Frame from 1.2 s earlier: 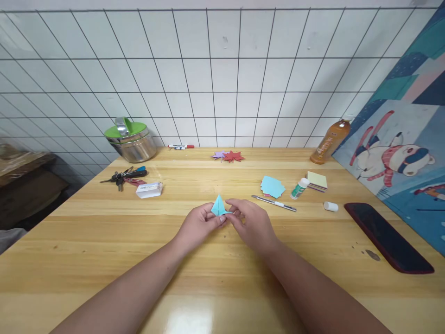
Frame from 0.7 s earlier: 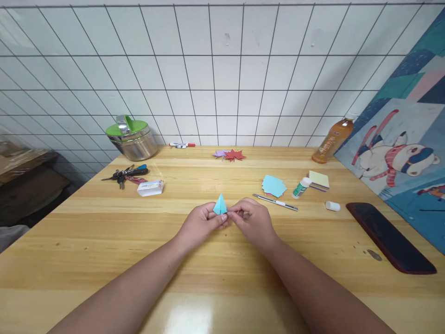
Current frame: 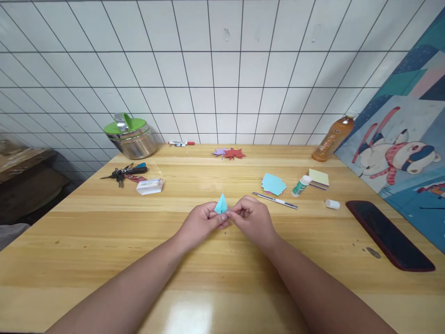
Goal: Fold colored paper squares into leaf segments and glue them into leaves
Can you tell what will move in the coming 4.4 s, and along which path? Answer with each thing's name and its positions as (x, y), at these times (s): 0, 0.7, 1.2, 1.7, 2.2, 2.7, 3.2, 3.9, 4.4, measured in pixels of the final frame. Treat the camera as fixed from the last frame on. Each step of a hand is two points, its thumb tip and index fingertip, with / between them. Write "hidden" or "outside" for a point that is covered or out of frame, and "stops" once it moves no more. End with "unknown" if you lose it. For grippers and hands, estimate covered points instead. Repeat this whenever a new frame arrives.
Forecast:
folded light blue paper leaf segment: (221, 205) (220, 205) (222, 205) (221, 205) (219, 203) (226, 200) (224, 201) (228, 205) (228, 215)
left hand: (231, 216)/(230, 215) (230, 214)/(230, 214) (230, 215)/(232, 213) (227, 213)/(231, 214) (225, 211)/(230, 211) (230, 212)/(229, 217) (228, 212)/(226, 218) (230, 215)/(224, 221) (223, 220)/(222, 224)
right hand: (230, 212)/(231, 215) (228, 213)/(228, 211) (228, 209)/(230, 210) (229, 212)/(226, 208) (230, 211)/(226, 203) (230, 203)/(233, 206) (227, 205)/(229, 210) (227, 209)/(233, 214) (231, 217)/(223, 209)

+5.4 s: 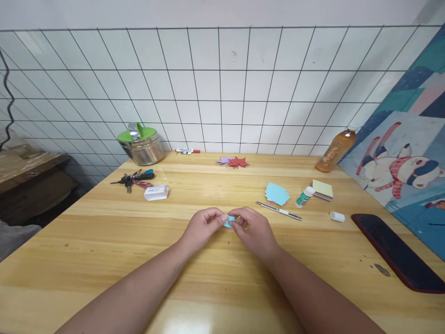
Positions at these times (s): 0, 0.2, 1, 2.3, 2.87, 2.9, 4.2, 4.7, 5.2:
folded light blue paper leaf segment: (229, 222) (229, 222) (231, 223) (224, 225) stops
right hand: (234, 222)/(228, 216) (234, 220)/(230, 215) (228, 227)/(227, 215) (237, 224)/(227, 222) (235, 223)/(230, 226) (235, 223)/(230, 226) (235, 226)/(220, 220) (233, 227)/(226, 228) (232, 227)/(228, 227)

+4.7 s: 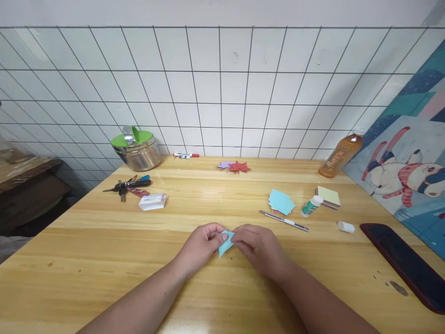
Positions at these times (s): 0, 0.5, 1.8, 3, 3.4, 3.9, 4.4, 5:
folded light blue paper leaf segment: (226, 243) (226, 242) (228, 234) (227, 240) (228, 242) stops
left hand: (231, 233)/(229, 238) (232, 235)/(229, 237) (236, 241)/(232, 235) (233, 235)/(230, 234) (233, 238)/(231, 235) (234, 247)/(235, 229) (237, 243)/(232, 223) (237, 245)/(230, 221)
right hand: (237, 242)/(230, 243) (236, 241)/(232, 241) (237, 239)/(234, 223) (236, 238)/(230, 234) (234, 240)/(228, 236) (236, 243)/(229, 244) (231, 240)/(231, 241) (230, 239)/(230, 233)

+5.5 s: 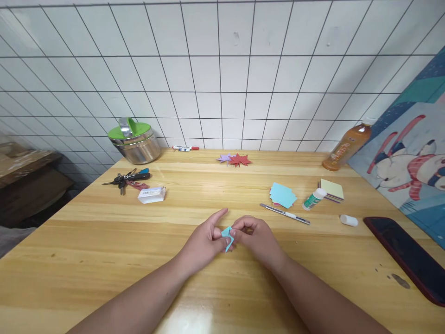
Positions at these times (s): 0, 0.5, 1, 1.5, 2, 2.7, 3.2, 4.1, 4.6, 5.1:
folded light blue paper leaf segment: (228, 236) (230, 227) (234, 230) (239, 225) (238, 223) (231, 225) stops
left hand: (235, 237)/(225, 209) (237, 233)/(236, 240) (237, 237)/(237, 242) (238, 239)/(237, 246) (237, 230)/(236, 235) (237, 230)/(235, 235) (234, 229)/(233, 231) (231, 229)/(231, 231) (235, 230)/(233, 232) (236, 231)/(233, 233)
right hand: (229, 230)/(233, 236) (235, 223)/(237, 229) (235, 223)/(237, 228) (241, 216)/(243, 222) (242, 215)/(243, 221) (234, 223)/(234, 222) (236, 223)/(238, 231) (238, 229)/(231, 219) (241, 228)/(235, 218) (239, 228)/(234, 223)

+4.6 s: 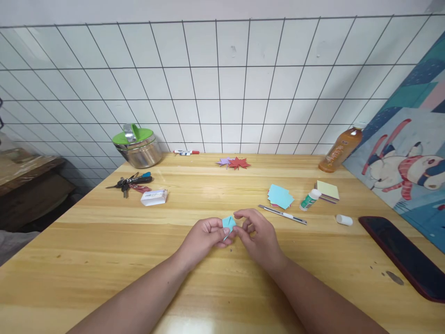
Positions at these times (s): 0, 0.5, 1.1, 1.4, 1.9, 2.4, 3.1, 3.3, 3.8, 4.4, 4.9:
left hand: (233, 229)/(232, 232) (235, 231)/(232, 233) (234, 232)/(232, 234) (235, 233)/(232, 236) (233, 229)/(230, 233) (228, 223)/(231, 230) (233, 229)/(230, 233) (233, 230)/(233, 233) (234, 235)/(226, 241) (231, 228)/(227, 229) (229, 225)/(224, 227)
right hand: (239, 227)/(234, 218) (238, 228)/(233, 223) (238, 226)/(234, 224) (239, 225)/(235, 226) (236, 231)/(232, 225) (238, 231)/(232, 234) (231, 229)/(233, 232) (232, 228)/(236, 231) (237, 232)/(226, 224) (235, 234)/(230, 219) (237, 228)/(229, 223)

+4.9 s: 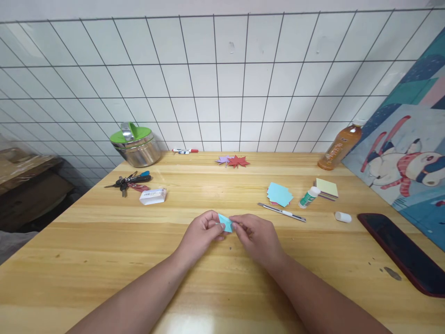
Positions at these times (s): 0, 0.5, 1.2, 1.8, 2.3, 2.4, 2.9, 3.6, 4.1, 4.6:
folded light blue paper leaf segment: (225, 224) (224, 223) (225, 222) (224, 223) (228, 223) (233, 226) (237, 231) (200, 196) (209, 200) (209, 200)
left hand: (229, 223)/(224, 225) (234, 232)/(230, 228) (232, 228)/(231, 230) (233, 229)/(231, 234) (235, 231)/(232, 236) (236, 235)/(231, 244) (236, 237)/(235, 249) (205, 202)/(203, 208) (204, 200)/(199, 193) (216, 210)/(219, 216)
right hand: (236, 226)/(228, 221) (233, 228)/(233, 227) (232, 224)/(231, 221) (230, 225)/(232, 228) (230, 228)/(231, 222) (227, 232)/(229, 227) (232, 224)/(238, 227) (279, 200)/(278, 188) (278, 200)/(278, 204) (279, 198)/(277, 199)

